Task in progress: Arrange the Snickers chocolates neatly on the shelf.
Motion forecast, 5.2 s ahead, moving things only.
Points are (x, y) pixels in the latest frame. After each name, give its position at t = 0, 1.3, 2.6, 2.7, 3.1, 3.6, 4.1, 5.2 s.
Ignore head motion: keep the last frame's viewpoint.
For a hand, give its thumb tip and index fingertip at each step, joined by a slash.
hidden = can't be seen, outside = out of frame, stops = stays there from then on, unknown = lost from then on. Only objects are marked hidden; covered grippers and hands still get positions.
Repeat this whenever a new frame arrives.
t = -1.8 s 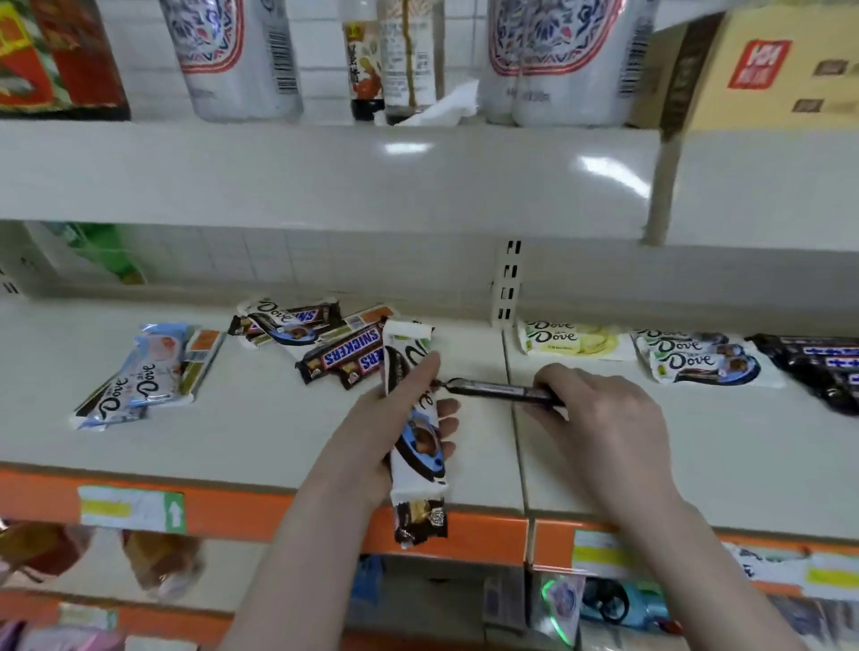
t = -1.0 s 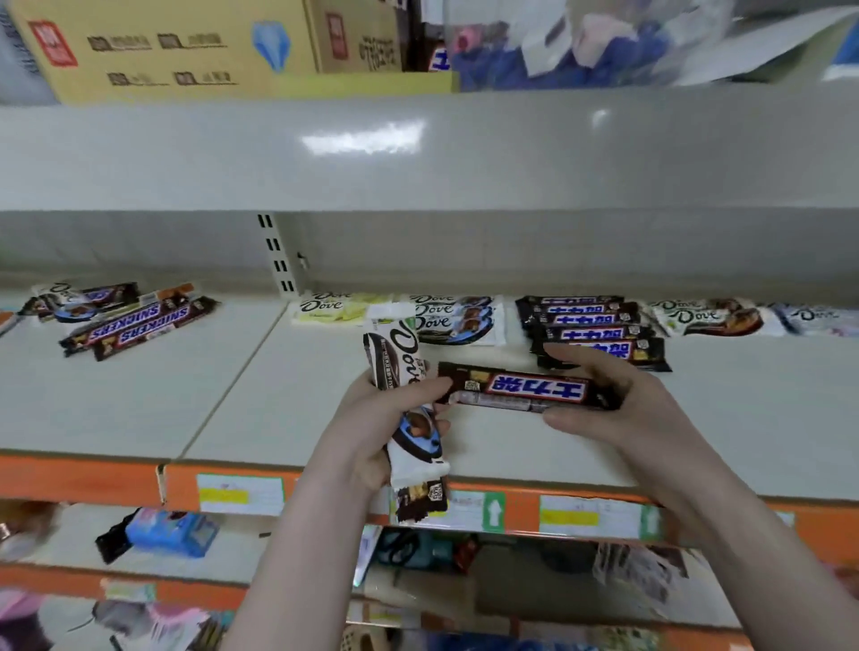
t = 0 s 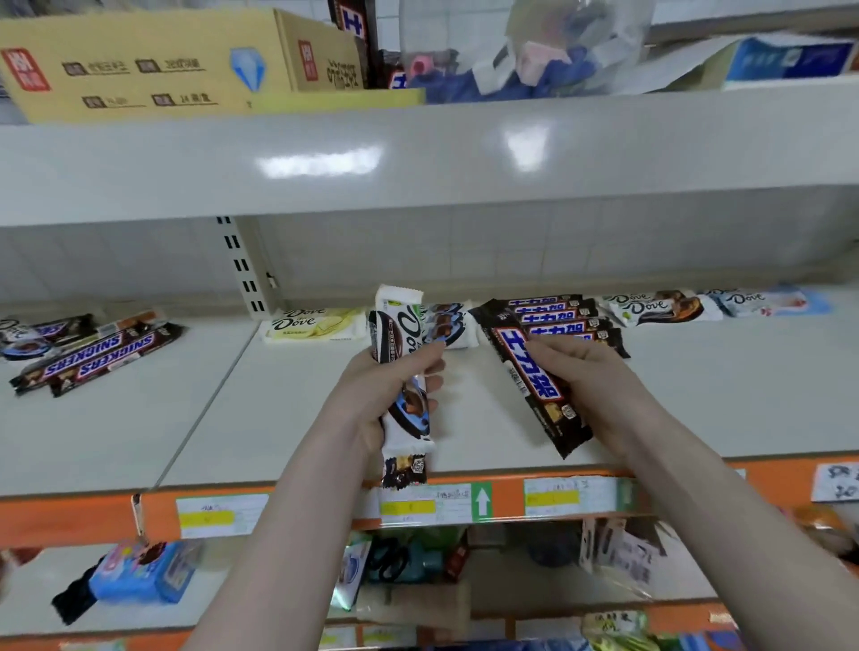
Snickers bar: (533, 373) (580, 365) (574, 359) (584, 356) stops
Snickers bar: (404, 467) (498, 447) (518, 428) (521, 426) (457, 399) (383, 403) (342, 388) (358, 354)
white and brown Dove bar: (403, 369) (489, 368) (485, 356) (480, 358) (461, 364) (451, 366) (426, 354) (418, 345)
left hand: (444, 341)/(439, 344) (530, 370)/(517, 363) (488, 312)/(503, 324) (484, 315)/(488, 321) (460, 337)/(455, 339) (410, 359)/(403, 365) (383, 360)/(373, 353) (343, 300)/(357, 299)
right hand: (524, 347)/(509, 344) (623, 384)/(606, 342) (605, 344)/(595, 328) (580, 350)/(569, 341) (502, 395)/(493, 381) (475, 395)/(472, 359) (471, 376)/(462, 341) (452, 358)/(446, 338)

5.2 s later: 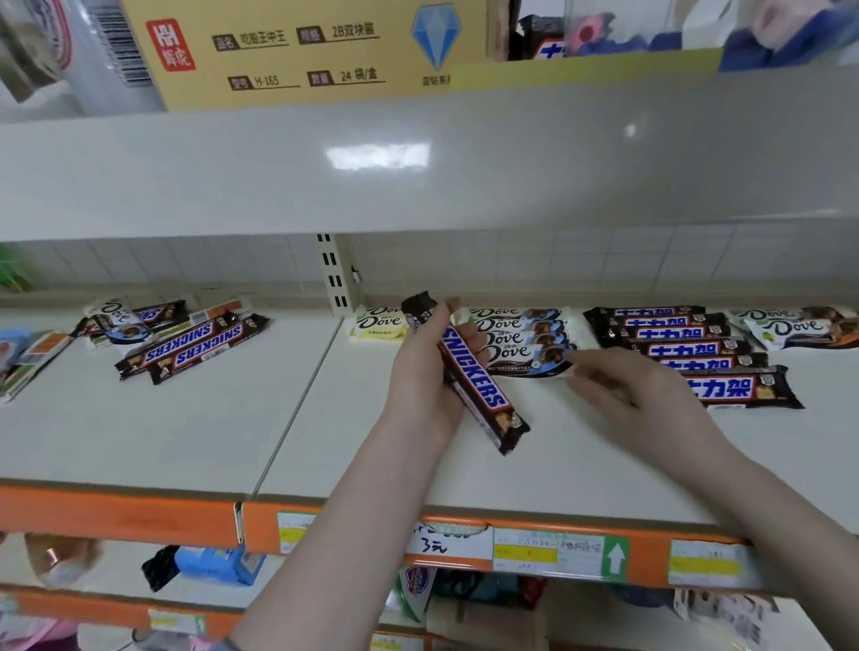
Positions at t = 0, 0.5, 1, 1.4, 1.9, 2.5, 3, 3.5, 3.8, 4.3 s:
Snickers bar: (470, 372) (638, 382) (774, 426) (762, 425) (729, 411) (736, 410) stops
Snickers bar: (208, 346) (208, 346) (208, 346) (208, 346) (208, 346) (208, 346) (208, 346) (208, 346) (200, 364) (228, 331)
left hand: (451, 308)/(466, 307) (566, 310)/(602, 330) (728, 413)/(708, 400) (744, 450)/(722, 395) (716, 433)/(687, 391) (487, 455)/(441, 417) (113, 421)/(74, 387) (113, 329)/(81, 332) (137, 313)/(89, 328) (132, 342)/(104, 331)
right hand: (570, 380)/(561, 355) (694, 415)/(692, 400) (824, 467)/(800, 404) (808, 439)/(778, 386) (787, 442)/(769, 401) (582, 451)/(588, 413) (190, 413)/(219, 371) (185, 348)/(227, 337) (159, 330)/(242, 307) (159, 338)/(240, 312)

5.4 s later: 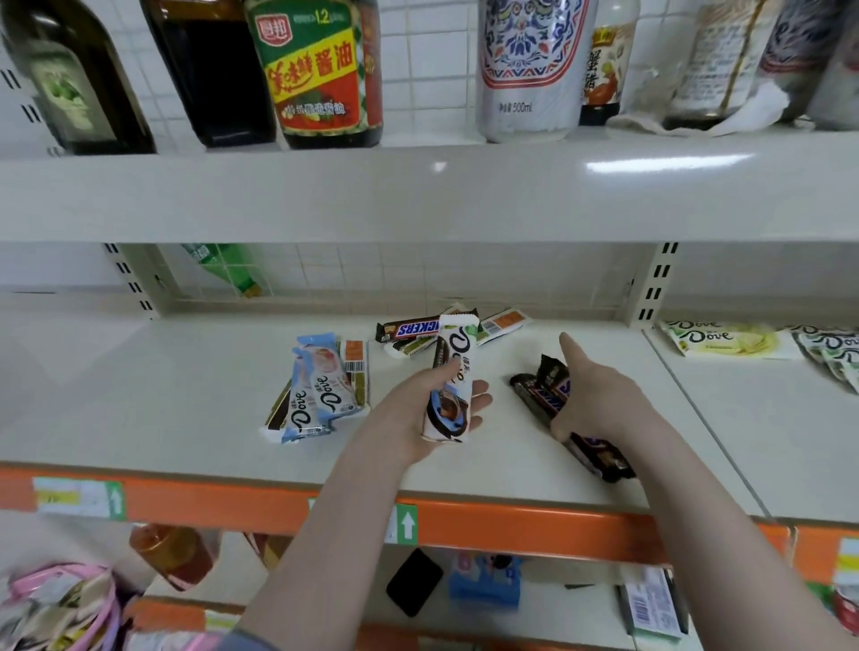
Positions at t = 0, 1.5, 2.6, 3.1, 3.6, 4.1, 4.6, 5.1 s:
Snickers bar: (584, 423) outside outside outside outside outside outside outside
Snickers bar: (544, 404) outside outside outside outside outside outside outside
white and brown Dove bar: (452, 380) outside outside outside outside outside outside outside
left hand: (466, 366)/(478, 375) outside outside outside outside outside outside outside
right hand: (565, 430)/(563, 333) outside outside outside outside outside outside outside

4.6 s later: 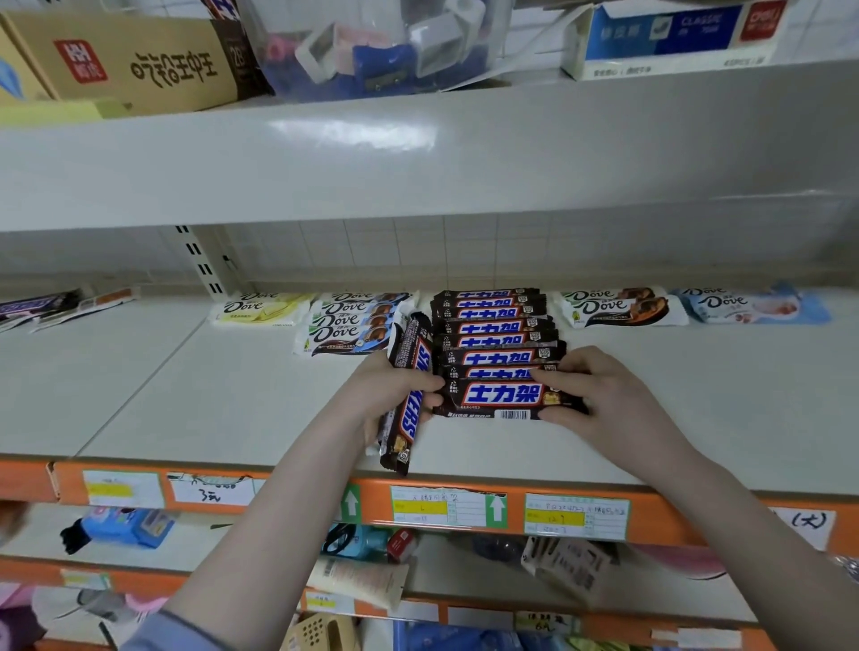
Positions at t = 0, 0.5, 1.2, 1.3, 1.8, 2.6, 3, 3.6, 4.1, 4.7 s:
Snickers bar: (409, 396) (406, 396) (437, 378) (435, 383) (483, 376) (510, 413) (508, 410) (493, 409) stops
white and brown Dove bar: (396, 336) (388, 337) (406, 396) (403, 397) (394, 422) (416, 399) (415, 390) (374, 386) (201, 365) (279, 354)
left hand: (441, 389)/(437, 383) (442, 383)/(437, 378) (407, 317)/(458, 326) (428, 319)/(459, 326) (438, 367)/(437, 368) (450, 400)/(443, 413) (446, 390)/(441, 402) (340, 317)/(397, 332) (257, 338)/(276, 323) (299, 370)/(310, 333)
right hand: (539, 410)/(527, 366) (542, 418)/(532, 377) (447, 445)/(449, 391) (453, 445)/(450, 400) (545, 367)/(529, 361) (546, 411)/(546, 381) (539, 414)/(541, 376) (496, 391)/(492, 365) (315, 388)/(301, 364) (392, 347)/(386, 331)

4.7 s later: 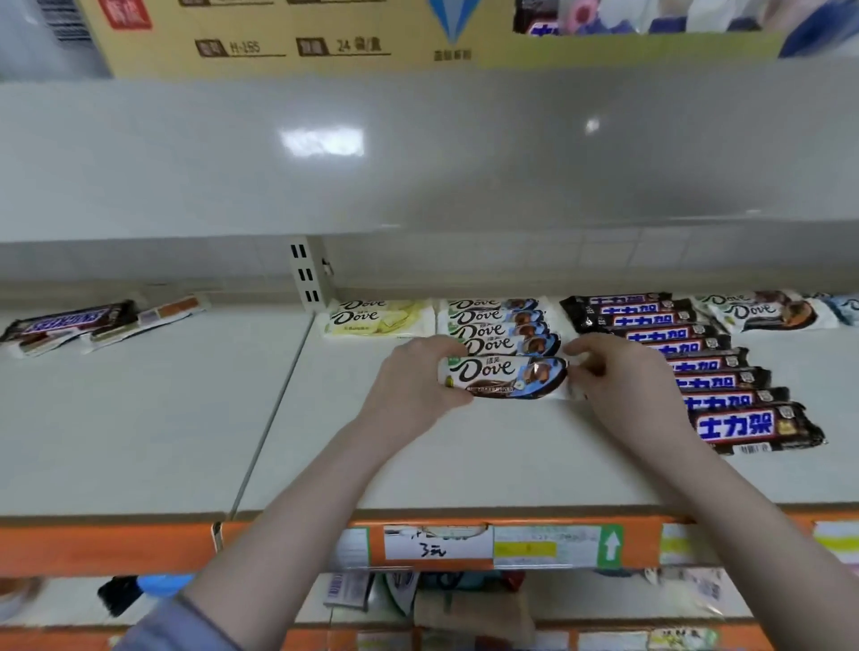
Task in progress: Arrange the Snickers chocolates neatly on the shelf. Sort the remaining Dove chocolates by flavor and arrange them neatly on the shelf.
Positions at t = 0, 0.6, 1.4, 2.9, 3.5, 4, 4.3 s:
white and brown Dove bar: (503, 376) (499, 364) (489, 361) stops
Snickers bar: (67, 321) (67, 321) (67, 321) (50, 332) outside outside outside
left hand: (470, 391)/(469, 347) (477, 375)/(465, 335) (50, 476)/outside outside outside outside outside
right hand: (581, 362)/(565, 344) (592, 376)/(576, 360) (155, 439)/(190, 385) (32, 344)/(68, 325) outside outside outside

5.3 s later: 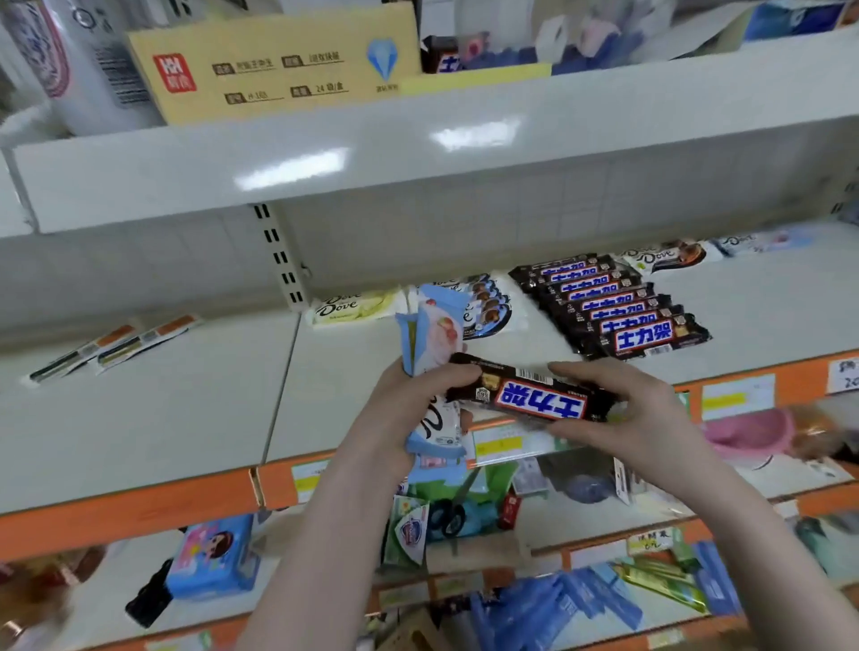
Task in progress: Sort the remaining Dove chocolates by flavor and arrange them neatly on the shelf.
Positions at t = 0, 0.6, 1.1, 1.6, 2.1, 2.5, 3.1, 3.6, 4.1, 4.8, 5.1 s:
Snickers bar: (534, 396) (670, 331) (727, 288) (692, 333) (682, 346) (662, 342) (660, 343) (688, 337) stops
light blue and pink Dove bar: (438, 365) (592, 302) (648, 303) (622, 311) (626, 318) (595, 308) (590, 314) (626, 318) (658, 332) (776, 303) (856, 288)
light blue and pink Dove bar: (409, 342) (576, 284) (641, 282) (615, 290) (619, 295) (586, 289) (576, 287) (608, 299) (638, 349) (741, 327) (815, 306)
left hand: (480, 373)/(475, 359) (608, 283)/(592, 285) (658, 313)/(637, 299) (627, 338)/(614, 313) (627, 345)/(613, 322) (608, 331)/(573, 318) (579, 280)/(564, 309) (615, 308)/(604, 308) (635, 354)/(626, 332) (721, 307)/(701, 295) (790, 288)/(768, 285)
right hand: (545, 432)/(543, 366) (662, 338)/(664, 349) (705, 311)/(697, 302) (710, 324)/(721, 318) (691, 354)/(678, 307) (680, 349)/(667, 307) (686, 331)/(674, 300) (654, 295)/(627, 285) (640, 296)/(638, 288) (751, 338)/(721, 287) (837, 326)/(808, 284)

